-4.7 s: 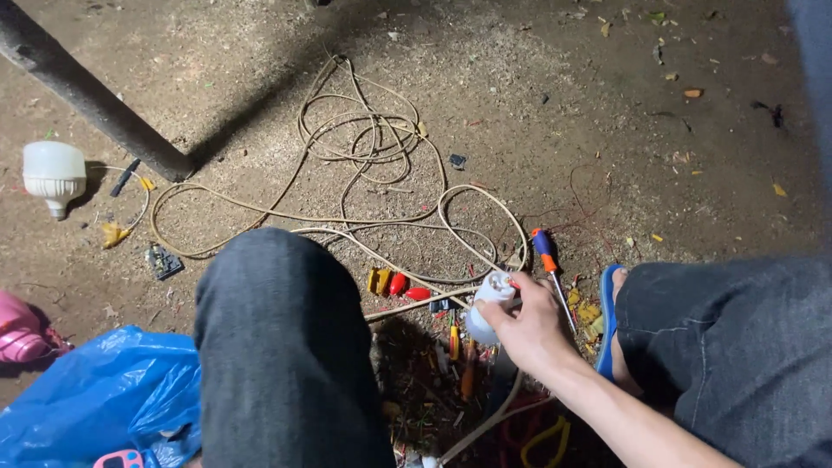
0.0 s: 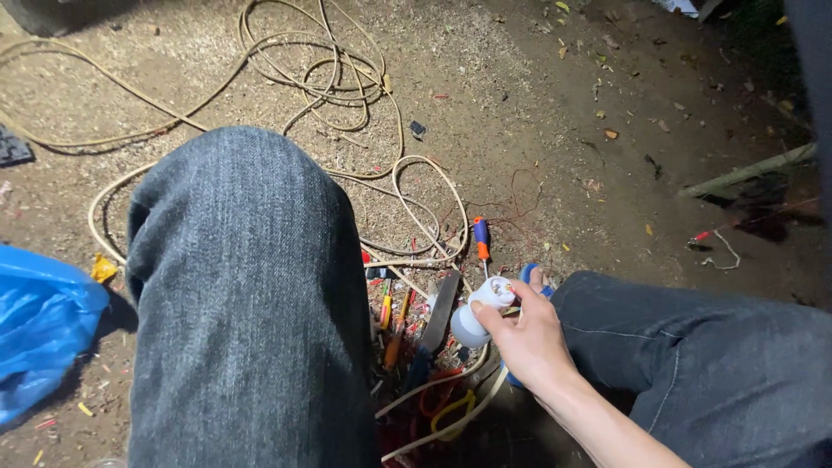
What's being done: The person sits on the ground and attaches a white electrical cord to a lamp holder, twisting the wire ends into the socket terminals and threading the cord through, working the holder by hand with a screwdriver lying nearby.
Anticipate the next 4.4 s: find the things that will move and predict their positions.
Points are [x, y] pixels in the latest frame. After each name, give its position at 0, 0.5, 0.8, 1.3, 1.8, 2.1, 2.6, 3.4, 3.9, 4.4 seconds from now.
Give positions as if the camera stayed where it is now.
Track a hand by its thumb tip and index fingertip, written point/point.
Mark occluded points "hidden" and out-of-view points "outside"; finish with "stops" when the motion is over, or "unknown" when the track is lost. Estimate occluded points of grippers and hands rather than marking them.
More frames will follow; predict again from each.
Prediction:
white plastic lamp holder: [482, 309] [478, 299] [473, 296] [467, 282] [466, 265] [463, 263] [456, 267] [447, 276] stops
white electrical cord: [465, 373] [453, 380] [448, 371] [435, 379] [425, 380] [424, 378] [430, 381] [423, 385] [424, 385] [435, 386]
right hand: [481, 313]/[497, 290] [472, 299]/[497, 278] [468, 294]/[484, 278] [464, 280]/[469, 267] [456, 268]/[472, 247] [457, 270]/[471, 245] [449, 272]/[461, 248] [442, 281]/[456, 258] [443, 286]/[458, 258] [445, 276]/[449, 256]

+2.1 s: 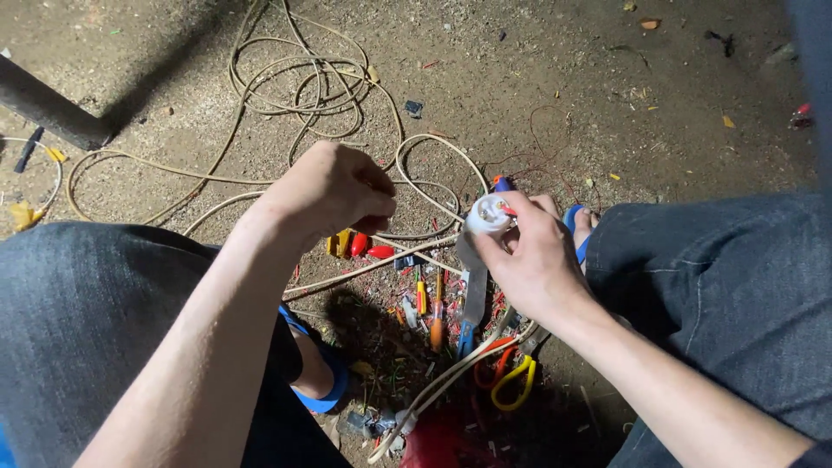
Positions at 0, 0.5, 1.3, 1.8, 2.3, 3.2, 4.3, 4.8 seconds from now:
white plastic lamp holder: [485, 227] [476, 234] [478, 245] [480, 242] [473, 246] [465, 257] [460, 265] [450, 264]
white electrical cord: [477, 352] [480, 354] [483, 358] [484, 357] [488, 359] [487, 369] [489, 388] [492, 375]
left hand: [388, 213]/[388, 192] [444, 183]/[437, 168] [428, 283]/[478, 214] [431, 285]/[467, 237] [449, 229]/[453, 222] [451, 223]/[446, 217] [465, 248]/[472, 239] [463, 243]/[469, 234]
right hand: [479, 236]/[489, 205] [469, 242]/[477, 213] [472, 252]/[484, 222] [476, 256]/[486, 221] [465, 248]/[469, 225] [468, 257]/[467, 243] [457, 263]/[452, 261] [466, 249]/[454, 243]

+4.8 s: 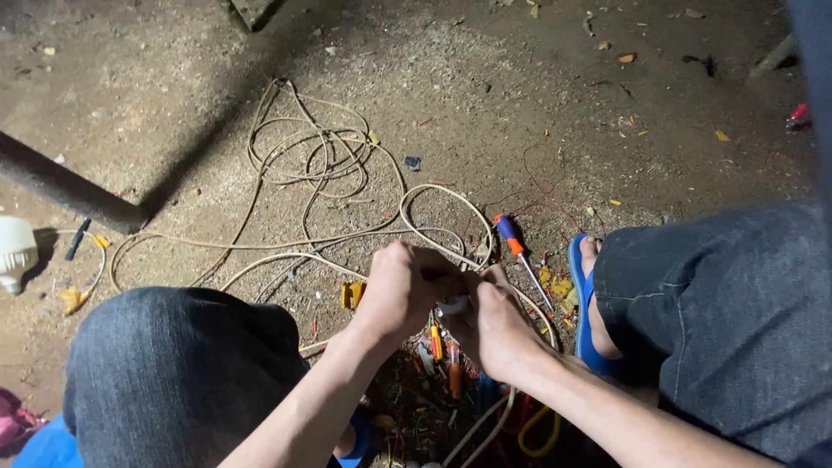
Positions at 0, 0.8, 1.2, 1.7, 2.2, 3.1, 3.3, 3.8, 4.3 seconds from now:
right hand: [467, 287]/[456, 282] [477, 293]/[471, 292] [482, 293]/[468, 314] [486, 293]/[465, 310] [485, 295]/[469, 309] [480, 290]/[463, 293] [478, 291]/[461, 300] stops

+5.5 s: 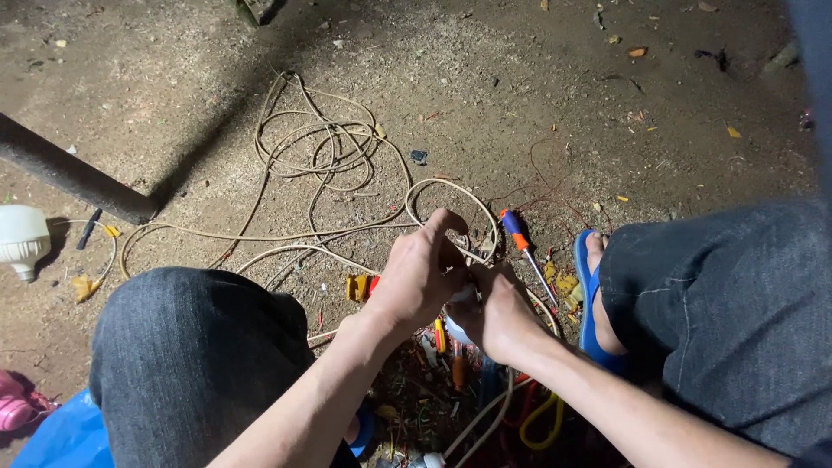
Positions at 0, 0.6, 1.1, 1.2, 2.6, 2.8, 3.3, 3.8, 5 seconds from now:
left hand: [463, 274]/[468, 229] [466, 279]/[478, 242] [468, 279]/[473, 239] [469, 280]/[473, 239] [466, 277]/[471, 242] [466, 274]/[468, 243] [466, 273]/[469, 235] [466, 273]/[464, 231] [470, 269]/[460, 264]
right hand: [461, 290]/[461, 280] [450, 303]/[449, 289] [468, 287]/[464, 290] [460, 287]/[471, 287] [477, 282]/[468, 295] [455, 298]/[461, 296] [491, 276]/[468, 289] [467, 292]/[465, 299] [459, 295]/[463, 285]

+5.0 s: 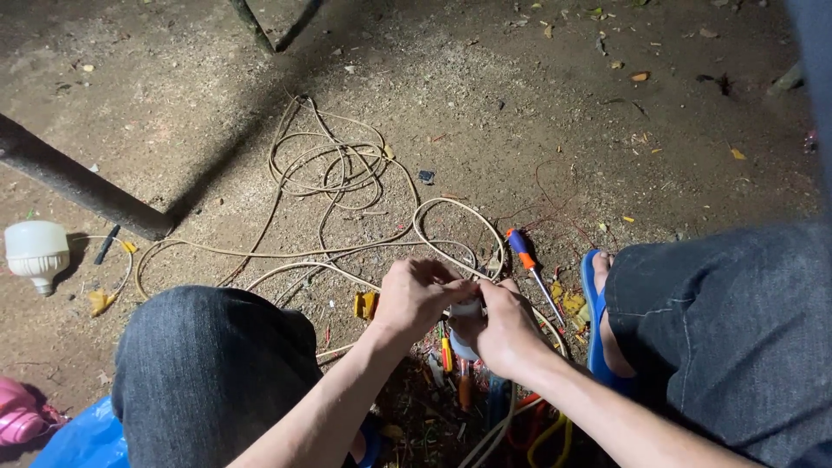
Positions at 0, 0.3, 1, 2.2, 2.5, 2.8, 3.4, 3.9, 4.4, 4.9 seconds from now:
white plastic lamp holder: [465, 320] [466, 321] [464, 322] [465, 324] [465, 323] [465, 322] [465, 323] [466, 319] [469, 268] [462, 258]
white electrical cord: [508, 417] [509, 419] [506, 421] [508, 418] [509, 417] [508, 417] [506, 420] [507, 416] [491, 379] [486, 366]
left hand: [473, 288]/[463, 282] [466, 291]/[465, 284] [470, 292]/[469, 288] [466, 295]/[464, 293] [465, 293]/[465, 291] [468, 289]/[462, 285] [468, 295]/[466, 290] [466, 292]/[463, 287] [402, 239]/[399, 240] [417, 251]/[448, 287]
right hand: [463, 313]/[466, 303] [482, 284]/[480, 294] [471, 295]/[464, 295] [485, 297]/[472, 296] [483, 295]/[475, 291] [481, 295]/[477, 286] [483, 297]/[466, 302] [485, 285]/[470, 286] [462, 277]/[470, 246] [460, 263]/[466, 231]

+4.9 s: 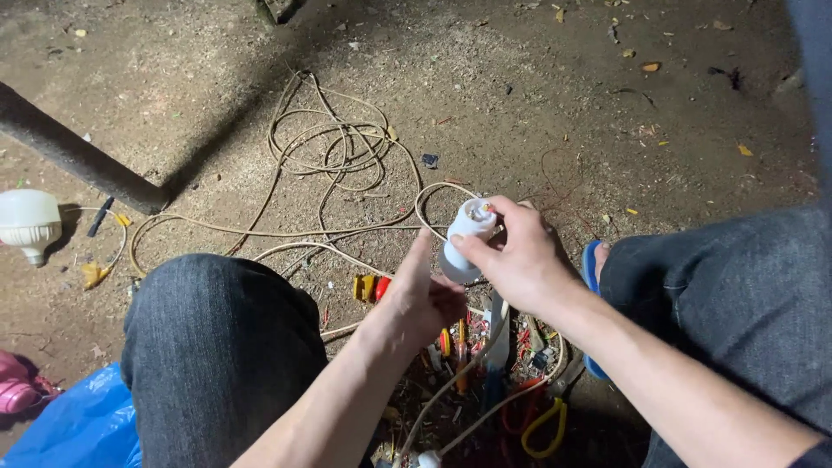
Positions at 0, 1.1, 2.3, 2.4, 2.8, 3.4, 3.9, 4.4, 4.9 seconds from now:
white plastic lamp holder: [467, 239] [434, 244] [439, 254] [439, 254] [442, 258] [443, 259] [440, 255] [443, 249] [446, 246]
white electrical cord: [487, 348] [466, 342] [491, 349] [491, 349] [491, 350] [479, 349] [469, 345] [466, 344] [473, 351]
left hand: [421, 232]/[450, 270] [414, 218]/[432, 237] [421, 225]/[445, 268] [421, 225]/[445, 268] [421, 229]/[444, 273] [424, 233]/[453, 279] [427, 233]/[450, 276] [432, 229]/[454, 267] [440, 223]/[462, 258]
right hand: [466, 244]/[472, 213] [457, 231]/[451, 217] [459, 238]/[449, 205] [459, 240]/[450, 204] [463, 252]/[453, 203] [449, 258]/[451, 209] [440, 254]/[437, 238] [431, 248]/[431, 226] [432, 253]/[431, 218]

